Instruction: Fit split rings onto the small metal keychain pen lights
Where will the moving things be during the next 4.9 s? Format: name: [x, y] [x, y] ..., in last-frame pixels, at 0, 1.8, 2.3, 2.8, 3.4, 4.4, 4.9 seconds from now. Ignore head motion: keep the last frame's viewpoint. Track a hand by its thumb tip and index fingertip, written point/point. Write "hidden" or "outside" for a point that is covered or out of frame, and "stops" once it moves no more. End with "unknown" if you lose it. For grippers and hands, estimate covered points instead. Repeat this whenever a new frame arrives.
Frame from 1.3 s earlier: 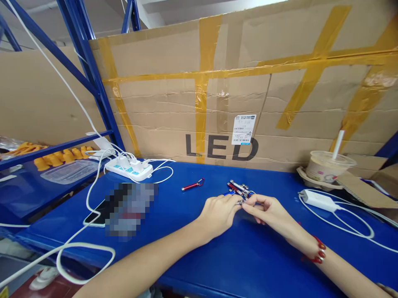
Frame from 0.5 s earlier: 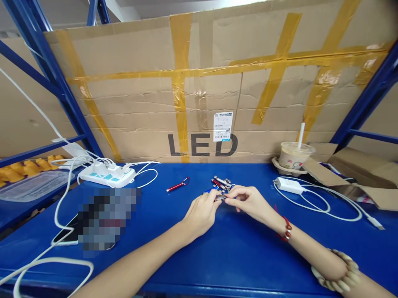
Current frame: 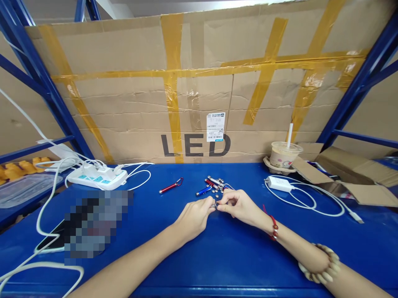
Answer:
black metal keychain pen light: [215, 205] hidden hidden hidden [207, 193] [213, 197] [213, 197]
left hand: [212, 207]/[211, 212] [204, 199]/[210, 194] [203, 198]/[208, 195] unknown
right hand: [215, 208]/[221, 209] [115, 252]/[98, 230] [36, 286]/[51, 254] [186, 212]/[179, 203] [209, 196]/[209, 192] [210, 207]/[221, 209] unknown

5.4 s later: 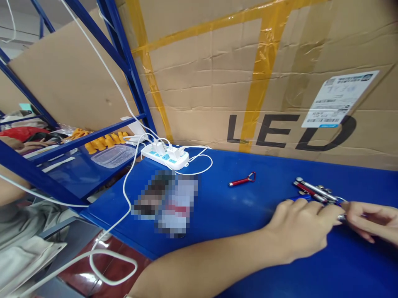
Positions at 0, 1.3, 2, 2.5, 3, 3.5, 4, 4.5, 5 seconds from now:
black metal keychain pen light: [341, 218] [348, 226] [350, 227] [344, 225] [335, 218] [336, 219] [342, 224] [342, 224] [336, 217]
left hand: [334, 221]/[336, 213] [345, 230]/[345, 230] [346, 228]/[341, 227] [345, 228]/[350, 219] [338, 222]/[334, 213] [338, 223]/[334, 216] [338, 225]/[332, 220] [336, 225]/[331, 222] [332, 221]/[329, 215]
right hand: [343, 212]/[357, 231] [367, 228]/[363, 240] [362, 235]/[384, 251] [353, 235]/[372, 243] [343, 223]/[346, 229] [340, 226]/[347, 231] [340, 228]/[366, 239] [341, 226]/[355, 236] [340, 223]/[335, 215]

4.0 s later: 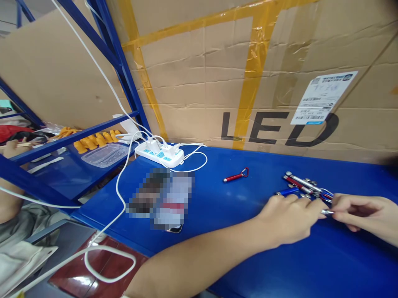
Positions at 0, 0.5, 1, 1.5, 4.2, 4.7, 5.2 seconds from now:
black metal keychain pen light: [326, 213] [326, 213] [321, 206] [331, 217] [318, 211] [313, 203] [324, 204]
left hand: [323, 213]/[317, 209] [321, 214]/[316, 212] [318, 210]/[315, 205] [327, 218]/[327, 219] [320, 217]/[317, 212] [308, 209]/[308, 204] [315, 208]/[315, 205]
right hand: [324, 216]/[346, 226] [325, 214]/[338, 223] [325, 211]/[320, 205] [349, 224]/[343, 230] [130, 222]/[134, 209] [303, 199]/[291, 188] [330, 212]/[328, 205]

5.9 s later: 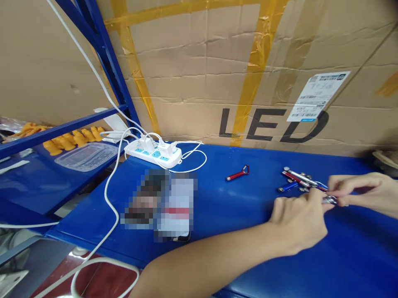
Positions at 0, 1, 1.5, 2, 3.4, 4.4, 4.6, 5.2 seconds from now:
black metal keychain pen light: [329, 199] [338, 203] [333, 202] [331, 199] [332, 204] [314, 200] [312, 198] [324, 204]
left hand: [328, 207]/[322, 202] [334, 205]/[331, 210] [336, 203]/[335, 203] [336, 200]/[338, 196] [331, 208]/[322, 210] [317, 204]/[310, 201] [319, 202]/[315, 197] [334, 205]/[332, 203]
right hand: [332, 202]/[340, 208] [359, 211]/[351, 213] [353, 203]/[340, 208] [349, 201]/[345, 205] [345, 216]/[349, 218] unknown

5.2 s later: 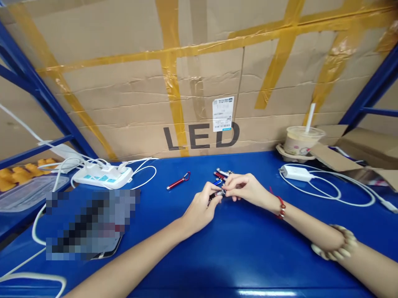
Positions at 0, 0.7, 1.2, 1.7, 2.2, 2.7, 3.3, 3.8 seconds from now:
left hand: [220, 195]/[222, 194] [219, 196]/[221, 199] [220, 195]/[225, 189] [218, 192]/[222, 191] [219, 198]/[220, 202] [218, 196]/[219, 201] [220, 194]/[225, 189] [219, 193]/[224, 194]
right hand: [224, 195]/[226, 195] [220, 198]/[225, 198] [221, 194]/[224, 195] [227, 191]/[221, 189] [226, 196]/[227, 201] [220, 195]/[226, 200] [220, 191]/[225, 197] [226, 194]/[224, 192]

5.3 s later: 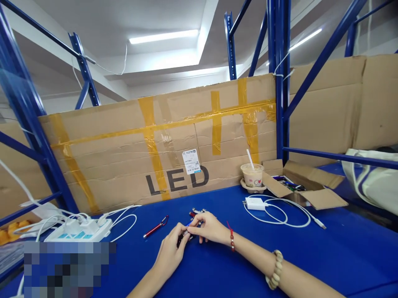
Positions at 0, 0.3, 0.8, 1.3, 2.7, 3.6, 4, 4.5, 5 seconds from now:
black metal keychain pen light: [182, 236] [182, 238] [183, 243] [184, 242] [184, 241] [191, 222] stops
left hand: [188, 232]/[188, 237] [188, 236]/[188, 240] [191, 240]/[189, 233] [191, 239]/[189, 241] [188, 236]/[189, 240] [193, 220]/[195, 218] [193, 222]/[196, 216] [192, 221]/[197, 219] [191, 220]/[195, 218]
right hand: [186, 230]/[190, 232] [184, 234]/[187, 231] [186, 235]/[187, 231] [187, 236]/[188, 230] [185, 235]/[186, 232] [191, 220]/[193, 219] [191, 218]/[195, 220] [193, 220]/[197, 225] [194, 218]/[193, 217]

